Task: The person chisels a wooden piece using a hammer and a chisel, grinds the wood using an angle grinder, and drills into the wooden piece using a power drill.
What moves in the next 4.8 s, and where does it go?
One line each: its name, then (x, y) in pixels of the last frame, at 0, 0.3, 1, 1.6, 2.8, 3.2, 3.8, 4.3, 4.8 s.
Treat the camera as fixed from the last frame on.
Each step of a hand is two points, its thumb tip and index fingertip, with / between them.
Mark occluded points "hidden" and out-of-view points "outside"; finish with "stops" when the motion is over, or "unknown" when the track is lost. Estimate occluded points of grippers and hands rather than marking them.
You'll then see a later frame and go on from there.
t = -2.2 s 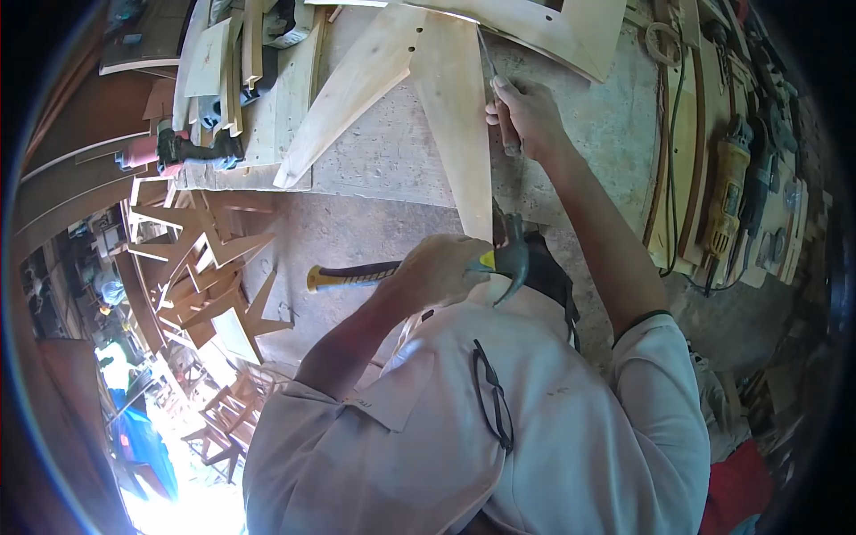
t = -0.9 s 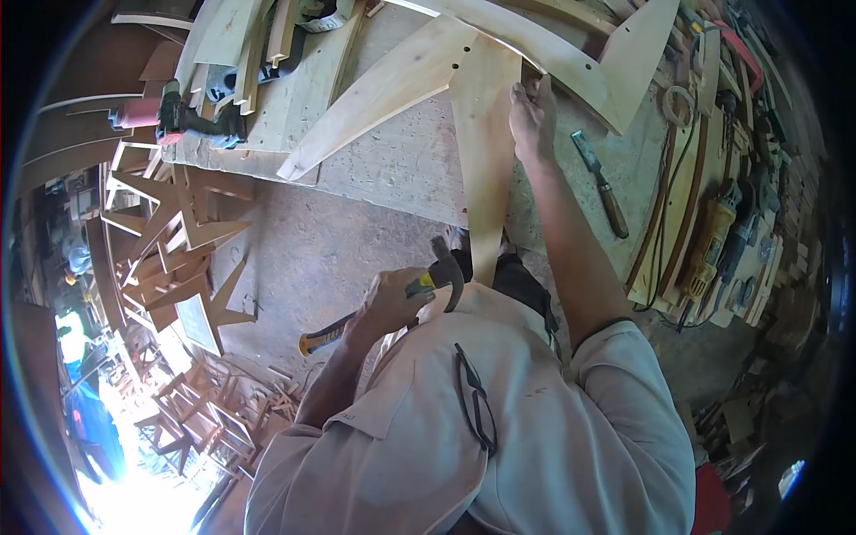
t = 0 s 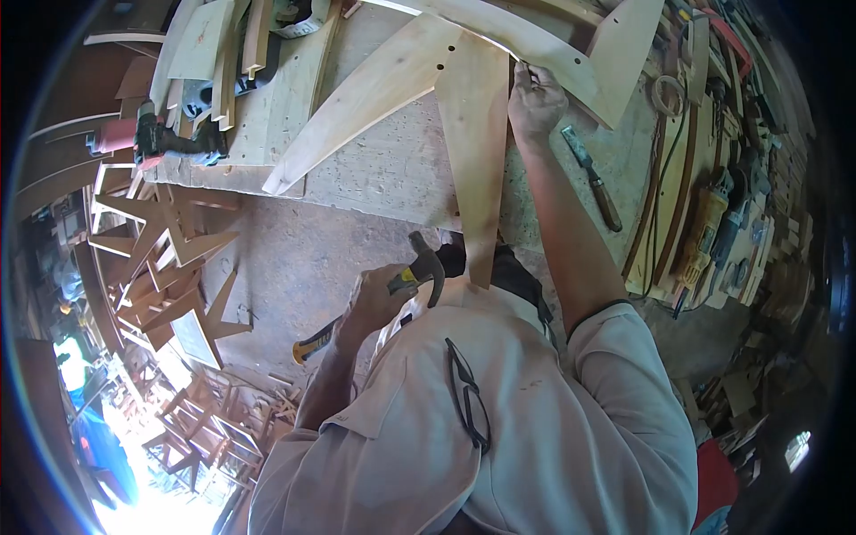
claw hammer with yellow and black handle: (379, 297) (381, 295) (379, 291) (377, 294) (450, 277) (414, 285) (363, 202) (363, 192) (367, 189)
wood-handled chisel: (593, 178) (593, 178) (573, 176) (524, 121) (517, 119) (568, 156) hidden hidden hidden
left hand: (413, 291)/(410, 270) (416, 283)/(411, 267) (418, 278)/(413, 261) (412, 284)/(411, 266) (502, 281)/(505, 256) (456, 284)/(459, 258) (402, 182)/(393, 156) (407, 175)/(393, 149) (407, 173)/(393, 148)
right hand: (519, 66)/(523, 69) (522, 63)/(523, 67) (570, 170)/(572, 172) (523, 111)/(523, 132) (512, 111)/(517, 130) (567, 163)/(571, 156) (528, 56)/(528, 55) (510, 46)/(512, 45) (515, 61)/(516, 54)

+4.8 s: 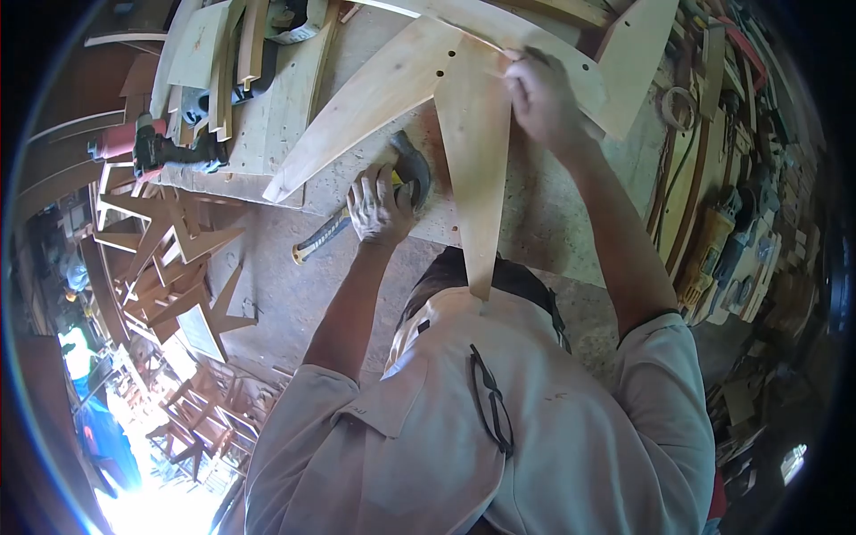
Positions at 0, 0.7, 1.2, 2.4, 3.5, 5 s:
claw hammer with yellow and black handle: (364, 203) (361, 207) (361, 206) (358, 211) (422, 164) (483, 77)
thin wood sliver: (490, 44) (486, 42) (485, 41) (494, 45) (495, 43) (515, 57)
left hand: (405, 187)/(389, 163) (403, 187)/(389, 166) (401, 188)/(388, 170) (401, 188)/(388, 169) (460, 100)/(449, 118) (507, 68)/(493, 72)
right hand: (516, 74)/(517, 66) (518, 91)/(516, 70) (616, 185)/(623, 179) (518, 61)/(516, 56) (518, 58)/(513, 53) (532, 57)/(531, 51)

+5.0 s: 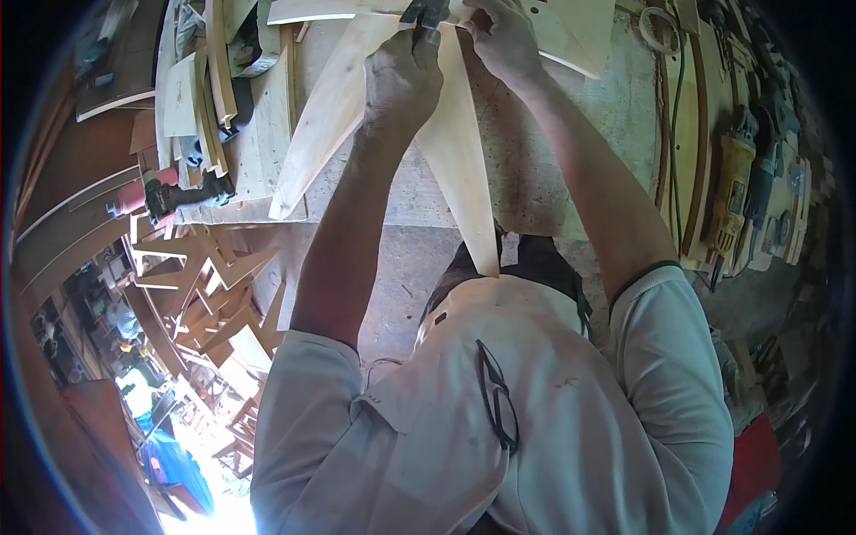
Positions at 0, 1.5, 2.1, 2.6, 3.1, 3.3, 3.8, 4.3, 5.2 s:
claw hammer with yellow and black handle: (415, 53) (417, 52) (418, 50) (390, 157) (348, 231) (345, 233) (348, 234) (341, 235) (350, 220)
thin wood sliver: (455, 23) (454, 21) (455, 21) (424, 18) (424, 18) (424, 18) (424, 18) (424, 18) hidden
left hand: (432, 37)/(426, 45) (436, 34)/(427, 41) (441, 35)/(429, 42) (397, 127)/(391, 109) (379, 203)/(363, 188) (394, 204)/(374, 188) (418, 220)/(383, 191) (378, 217)/(356, 193) (364, 221)/(358, 199)
right hand: (469, 17)/(465, 11) (468, 15)/(469, 18) (469, 15)/(467, 16) (471, 18)/(470, 4) (476, 39)/(478, 15) (468, 114)/(472, 76) (422, 72)/(433, 23) (437, 33)/outside (421, 47)/(435, 14)

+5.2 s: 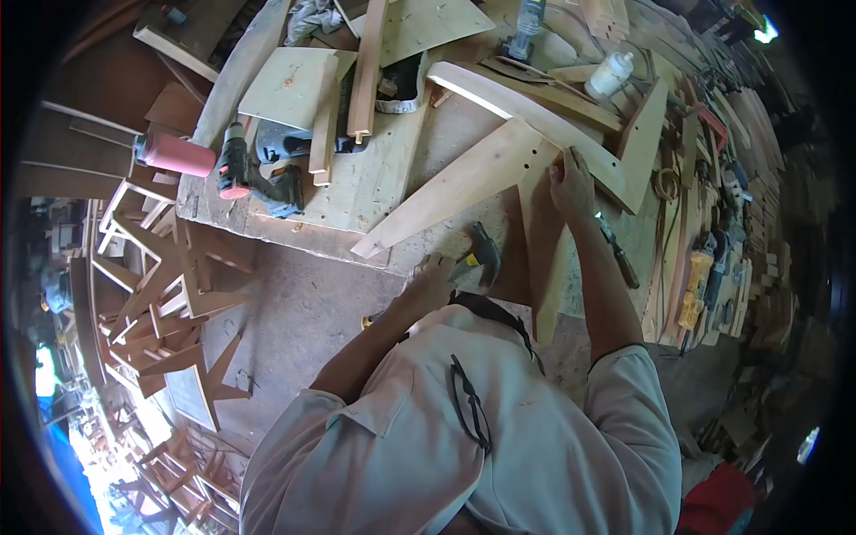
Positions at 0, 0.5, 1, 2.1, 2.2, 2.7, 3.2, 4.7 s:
claw hammer with yellow and black handle: (435, 281) (386, 282) (345, 215) (351, 207) stops
left hand: (449, 285)/(450, 264) (407, 283)/(405, 261) (357, 218)/(350, 204) (485, 189)/(484, 167) (520, 179)/(528, 157) (559, 177)/(566, 151) stops
right hand: (554, 166)/(569, 148) (554, 167)/(573, 142) (603, 254)/(604, 258) (594, 227)/(589, 227) (590, 201)/(583, 202) (575, 165)/(571, 162) (576, 171)/(572, 175) (567, 163)/(571, 166)

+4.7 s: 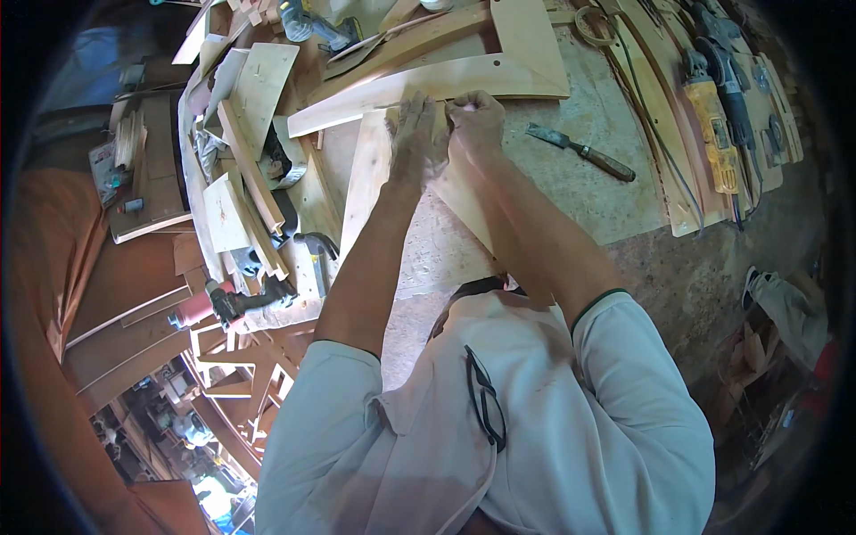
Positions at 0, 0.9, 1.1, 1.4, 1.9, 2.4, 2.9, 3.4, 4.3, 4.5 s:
right hand: (448, 104)/(453, 104) (453, 107)/(455, 116) (449, 105)/(454, 118) (450, 107)/(447, 112) (474, 109)/(474, 112) (475, 113)/(472, 107) (466, 112)/(463, 107) (455, 119)/(454, 117) stops

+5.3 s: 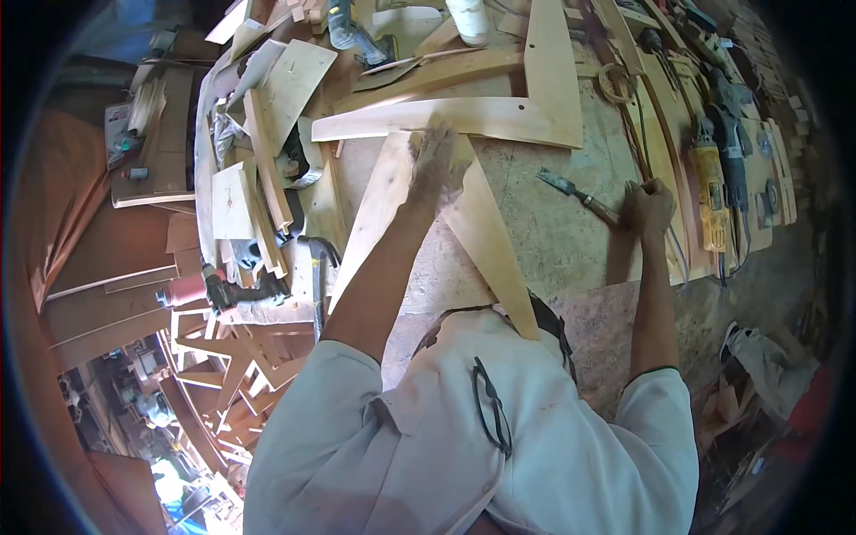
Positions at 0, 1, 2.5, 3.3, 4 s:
left hand: (466, 164)/(453, 129) (417, 288)/(415, 288) (409, 291)/(372, 251) (463, 205)/(438, 173) (501, 168)/(461, 140)
right hand: (639, 184)/(641, 184) (531, 201)/(531, 168) (512, 284)/(526, 238) (699, 217)/(728, 203) (702, 214)/(733, 197)

